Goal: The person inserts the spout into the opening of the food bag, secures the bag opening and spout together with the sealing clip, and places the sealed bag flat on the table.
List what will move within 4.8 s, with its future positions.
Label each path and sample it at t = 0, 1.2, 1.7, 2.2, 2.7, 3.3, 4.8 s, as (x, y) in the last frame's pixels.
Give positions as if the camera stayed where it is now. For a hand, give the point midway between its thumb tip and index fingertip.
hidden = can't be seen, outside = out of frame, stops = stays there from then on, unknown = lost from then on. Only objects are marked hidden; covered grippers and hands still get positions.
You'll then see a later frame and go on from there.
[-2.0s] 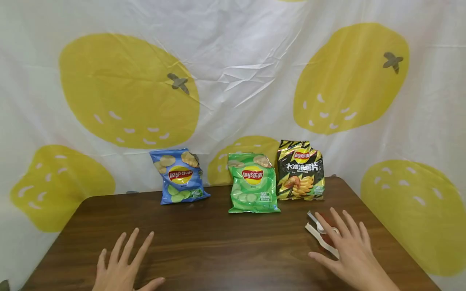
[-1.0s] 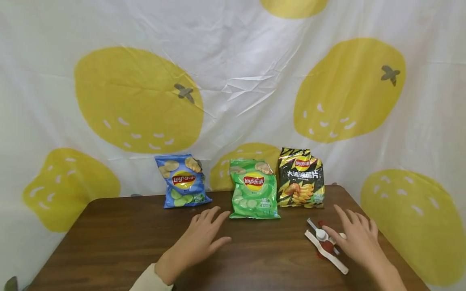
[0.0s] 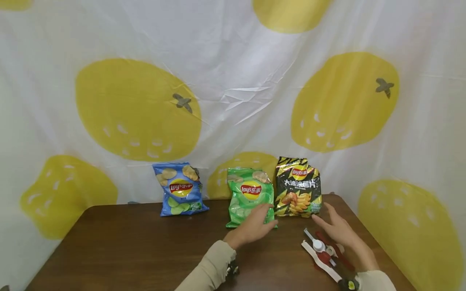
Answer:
black and yellow chip bag: (298, 188) (298, 187) (299, 186) (300, 177) (288, 174) (274, 177) (239, 246)
left hand: (277, 208) (281, 201) (282, 195) (284, 189) (271, 184) (257, 190) (225, 260)
right hand: (317, 205) (315, 204) (313, 203) (316, 193) (303, 190) (292, 192) (264, 259)

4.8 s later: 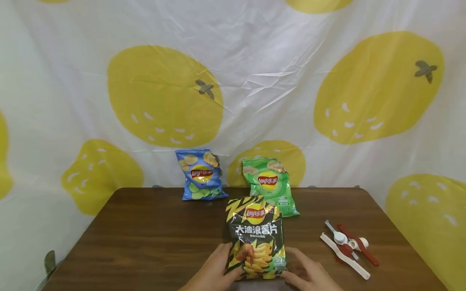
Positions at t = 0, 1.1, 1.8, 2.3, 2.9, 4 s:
white sealing clip: (344, 257) (336, 250) (339, 251) (315, 247) (270, 276) (243, 282)
red spout: (345, 251) (345, 249) (344, 248) (319, 245) (276, 271) (261, 283)
left hand: (242, 249) (242, 254) (242, 254) (235, 245) (250, 253) (236, 277)
right hand: (282, 253) (337, 245) (341, 249) (320, 244) (281, 263) (258, 282)

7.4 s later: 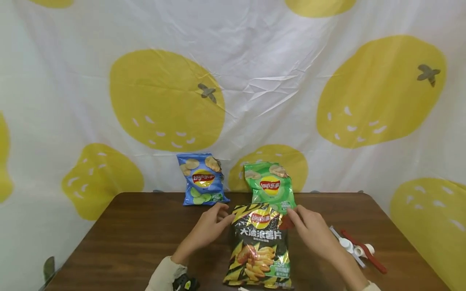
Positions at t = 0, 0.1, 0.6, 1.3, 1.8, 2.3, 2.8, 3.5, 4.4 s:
black and yellow chip bag: (258, 245) (259, 245) (258, 244) (249, 225) (248, 229) (248, 234) (247, 232) (249, 234) (254, 229)
red spout: (285, 224) (287, 226) (283, 231) (278, 227) (289, 207) (277, 217) (274, 217) (275, 218) (270, 222)
left hand: (234, 208) (234, 209) (237, 205) (229, 193) (228, 199) (235, 206) (234, 203) (241, 206) (264, 220)
right hand: (286, 211) (288, 215) (282, 217) (280, 215) (291, 201) (277, 207) (274, 209) (273, 212) (269, 213)

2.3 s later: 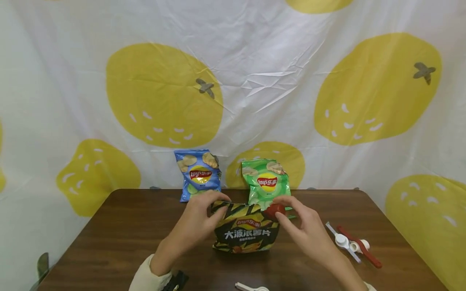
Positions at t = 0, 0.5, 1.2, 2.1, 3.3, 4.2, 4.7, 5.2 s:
black and yellow chip bag: (245, 230) (244, 228) (246, 230) (251, 225) (245, 239) (248, 242) stops
red spout: (275, 213) (272, 213) (272, 214) (267, 218) (265, 224) (264, 221) stops
left hand: (233, 201) (231, 199) (238, 201) (261, 215) (254, 215) (253, 210) (259, 219) (261, 215)
right hand: (275, 203) (271, 205) (271, 207) (266, 209) (260, 222) (261, 218) stops

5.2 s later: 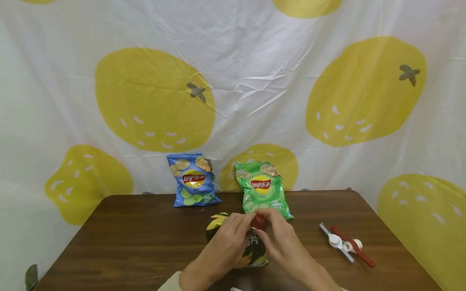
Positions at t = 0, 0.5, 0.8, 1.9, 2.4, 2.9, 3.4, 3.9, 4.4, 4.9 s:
black and yellow chip bag: (245, 247) (245, 249) (245, 250) (240, 251) (239, 252) (240, 253) (238, 253) (239, 254) (236, 256) (235, 258)
white sealing clip: (239, 289) (239, 289) (239, 289) (239, 289) hidden hidden hidden (270, 242) (249, 234) (240, 232)
red spout: (258, 221) (259, 224) (257, 225) (252, 222) stops
right hand: (256, 218) (254, 219) (253, 219) (263, 264) unknown

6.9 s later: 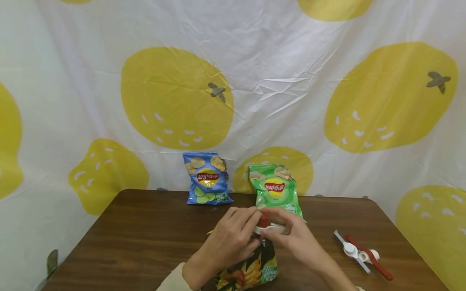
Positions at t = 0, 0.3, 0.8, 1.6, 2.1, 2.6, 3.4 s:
black and yellow chip bag: (249, 264) (249, 258) (244, 258) (242, 257) (242, 257) (241, 255) (260, 254)
white sealing clip: (267, 230) (263, 227) (257, 232) (252, 232) (251, 232) (257, 233) (277, 231)
red spout: (264, 221) (267, 218) (270, 229) (268, 234) (267, 235) (269, 231) (288, 231)
left hand: (262, 221) (260, 218) (255, 228) (253, 232) (253, 231) (252, 227) (253, 221)
right hand: (262, 216) (265, 216) (259, 228) (257, 231) (256, 232) (259, 231) (279, 229)

